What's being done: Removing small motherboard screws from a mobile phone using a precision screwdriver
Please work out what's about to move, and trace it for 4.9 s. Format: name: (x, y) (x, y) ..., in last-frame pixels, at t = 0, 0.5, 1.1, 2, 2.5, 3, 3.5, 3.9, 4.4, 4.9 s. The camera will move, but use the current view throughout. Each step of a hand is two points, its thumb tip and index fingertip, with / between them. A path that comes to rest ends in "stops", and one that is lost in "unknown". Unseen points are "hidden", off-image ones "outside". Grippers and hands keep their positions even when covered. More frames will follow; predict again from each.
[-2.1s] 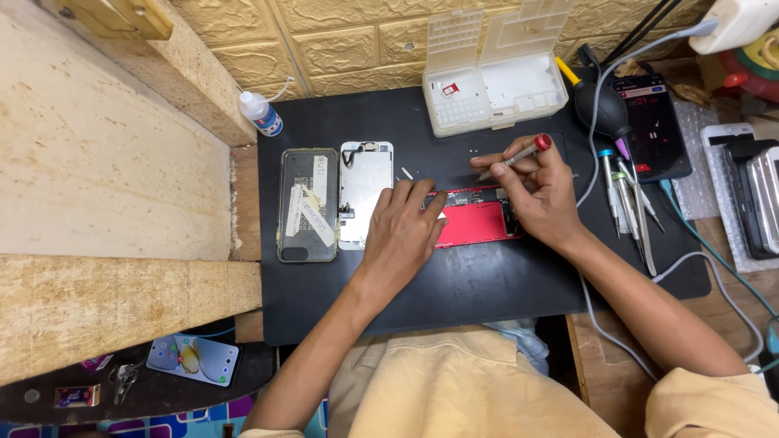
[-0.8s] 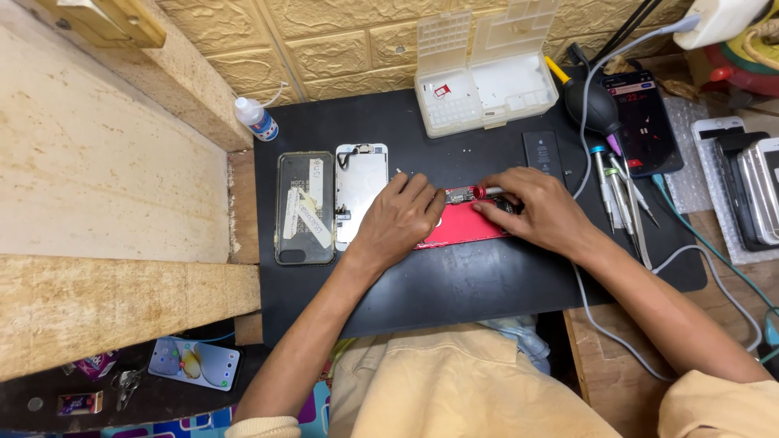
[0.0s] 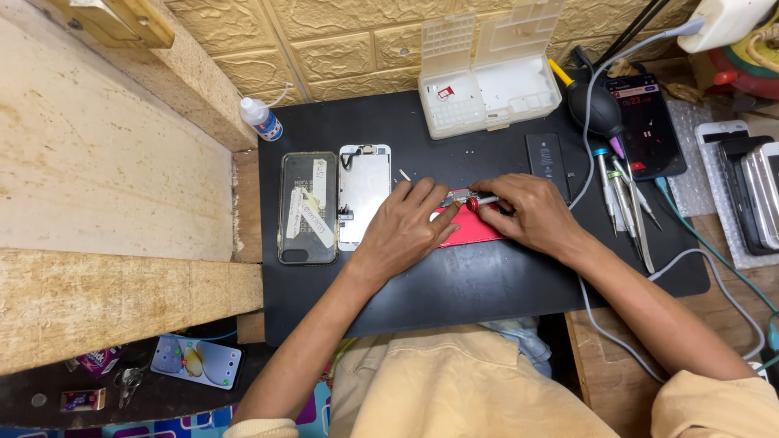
red-capped precision screwdriver: (489, 200) (492, 201) (493, 202) (490, 194) (494, 201) (497, 204) (497, 204) (504, 207) (512, 208) (537, 191)
narrow phone motherboard: (460, 197) (452, 198) (455, 199) (454, 198) (453, 200) (452, 203) (452, 204) (453, 202) (455, 201) (473, 179)
left hand: (457, 221)/(455, 207) (424, 249)/(415, 236) (473, 249)/(461, 214) (477, 249)/(461, 212) (453, 256)/(436, 223) (426, 256)/(412, 234) (433, 261)/(424, 238) (435, 268)/(431, 255) (419, 259)/(411, 242) (414, 237)/(397, 206)
right hand: (478, 204)/(472, 187) (482, 203)/(475, 187) (481, 205)/(474, 189) (477, 205)/(473, 191) (484, 207)/(479, 191) (484, 209)/(481, 194) (481, 210)/(480, 195) (481, 209)/(481, 192) (484, 206)/(487, 190) (503, 185)/(508, 168)

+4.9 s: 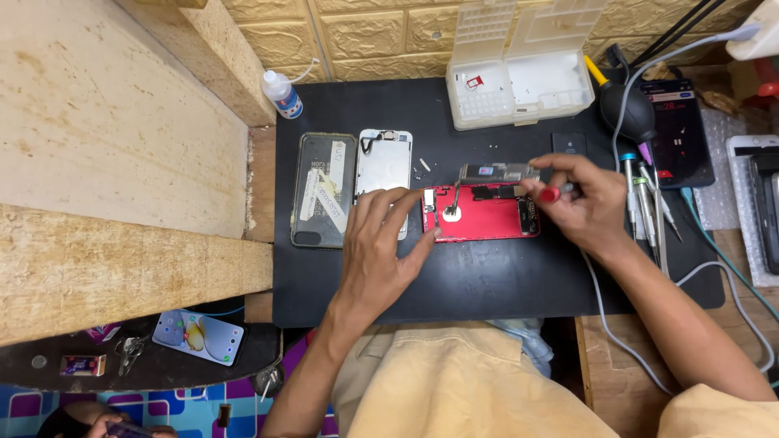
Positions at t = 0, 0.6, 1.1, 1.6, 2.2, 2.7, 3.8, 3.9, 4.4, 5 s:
red-capped precision screwdriver: (564, 190) (531, 137) (541, 142) (492, 139) (467, 155) (524, 203) (528, 203) (539, 194) (559, 181) (568, 168)
narrow phone motherboard: (497, 173) (470, 130) (479, 137) (431, 155) (385, 172) (381, 169) (375, 174) stops
left hand: (436, 228)/(421, 194) (412, 176)/(398, 141) (395, 182)/(406, 171) (407, 186)/(407, 159) (390, 180)/(385, 165) (386, 183)/(371, 177) (456, 219)/(463, 192) (468, 213)/(475, 194) (476, 197)/(477, 197) (479, 195)/(477, 197)
right hand: (528, 181)/(535, 164) (501, 134)/(505, 123) (509, 139)/(512, 127) (457, 149)/(456, 132) (441, 170)/(436, 141) (511, 212)/(505, 197) (516, 209)/(510, 198) (526, 205)/(519, 189) (546, 190)/(537, 180) (550, 174)/(544, 166)

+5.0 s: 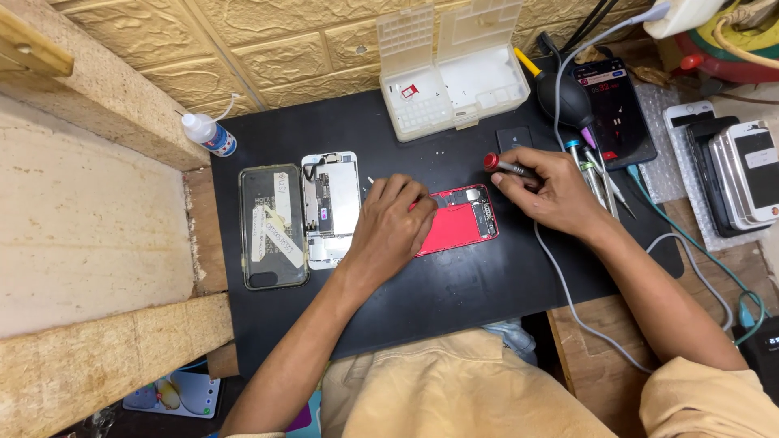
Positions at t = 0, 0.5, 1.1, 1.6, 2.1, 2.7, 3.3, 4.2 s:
red-capped precision screwdriver: (514, 169) (533, 143) (521, 186) (543, 174) (538, 166) (540, 146) (508, 175) (497, 177)
red phone housing: (444, 223) (443, 221) (443, 224) (452, 224) (457, 230) (460, 233) (458, 230) (456, 229)
left hand: (431, 209)/(429, 211) (457, 261)/(436, 205) (441, 255)/(424, 222) (451, 251)/(431, 225) (459, 257)/(436, 233) (463, 266)/(443, 226) (449, 259)/(438, 224) (449, 258)/(436, 224)
right hand: (498, 177)/(491, 170) (531, 156)/(516, 145) (515, 196)/(507, 178) (522, 186)/(549, 166) (514, 178)/(553, 170) (531, 166)/(525, 141) (489, 183)/(529, 148) (482, 184)/(510, 150)

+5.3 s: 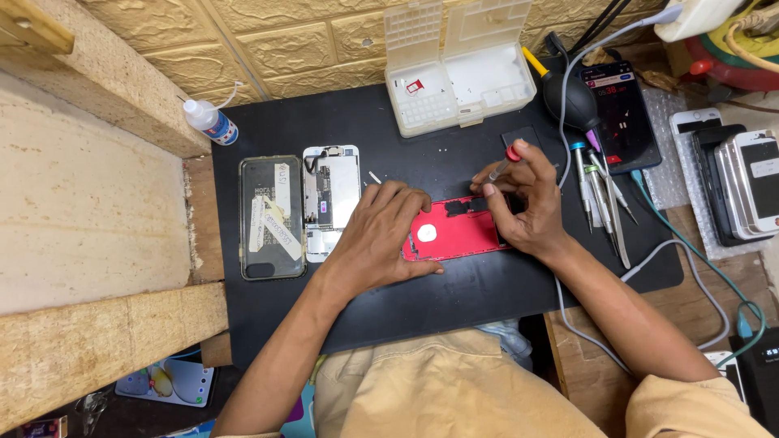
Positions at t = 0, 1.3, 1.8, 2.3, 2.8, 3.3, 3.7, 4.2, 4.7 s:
red-capped precision screwdriver: (499, 169) (495, 178) (496, 177) (498, 170) (500, 171) (517, 155) (505, 134) (479, 141) (507, 163)
right hand: (487, 183)/(517, 140) (476, 195)/(513, 150) (479, 190)/(515, 148) (480, 186)/(520, 138) (483, 188)/(523, 141) (492, 174)/(553, 121) (490, 147)/(531, 101) (471, 154)/(491, 119) (490, 179)/(534, 129)

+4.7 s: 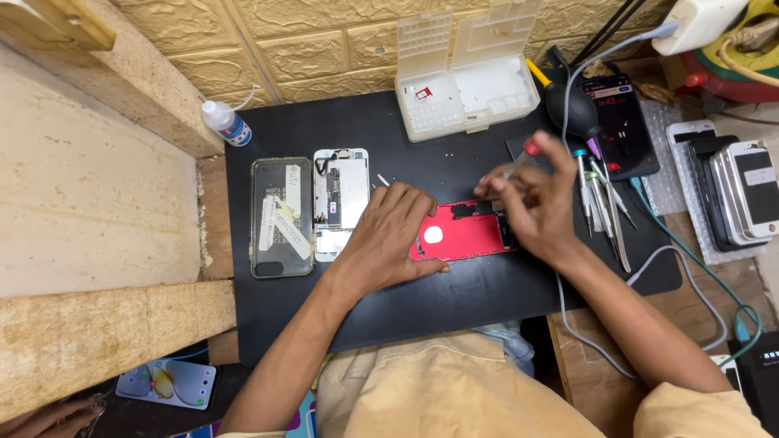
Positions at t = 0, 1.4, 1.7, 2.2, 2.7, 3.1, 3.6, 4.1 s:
red-capped precision screwdriver: (514, 167) (505, 191) (508, 185) (508, 185) (515, 179) (512, 141) (516, 139) (542, 179)
right hand: (497, 183)/(540, 134) (484, 211)/(525, 165) (492, 202)/(529, 158) (493, 203)/(527, 156) (495, 201)/(543, 147) (500, 158)/(536, 111) (501, 156)/(540, 109) (526, 190)/(569, 154)

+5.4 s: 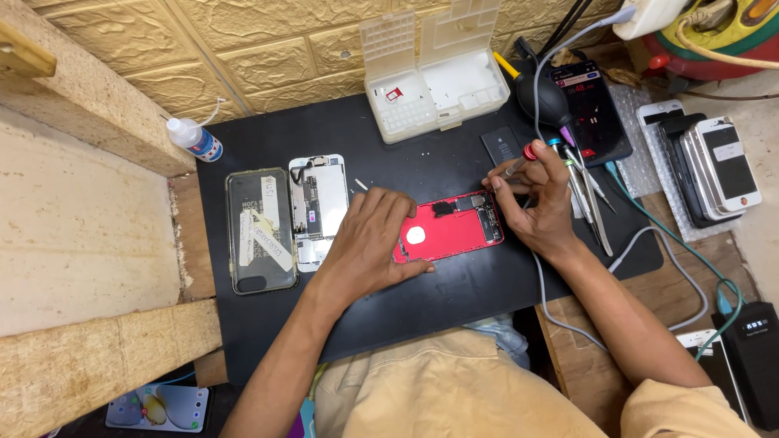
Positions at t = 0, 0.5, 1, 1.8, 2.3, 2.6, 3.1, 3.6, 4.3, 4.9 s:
red-capped precision screwdriver: (514, 167) (514, 170) (519, 165) (516, 164) (514, 158) (529, 147) (518, 156) stops
right hand: (498, 181)/(537, 137) (499, 183)/(539, 139) (503, 179)/(546, 136) (495, 179)/(545, 133) (497, 180)/(542, 128) (510, 164)/(566, 110) (500, 176)/(545, 124) (500, 177)/(543, 128) (494, 182)/(540, 126) (502, 177)/(551, 123)

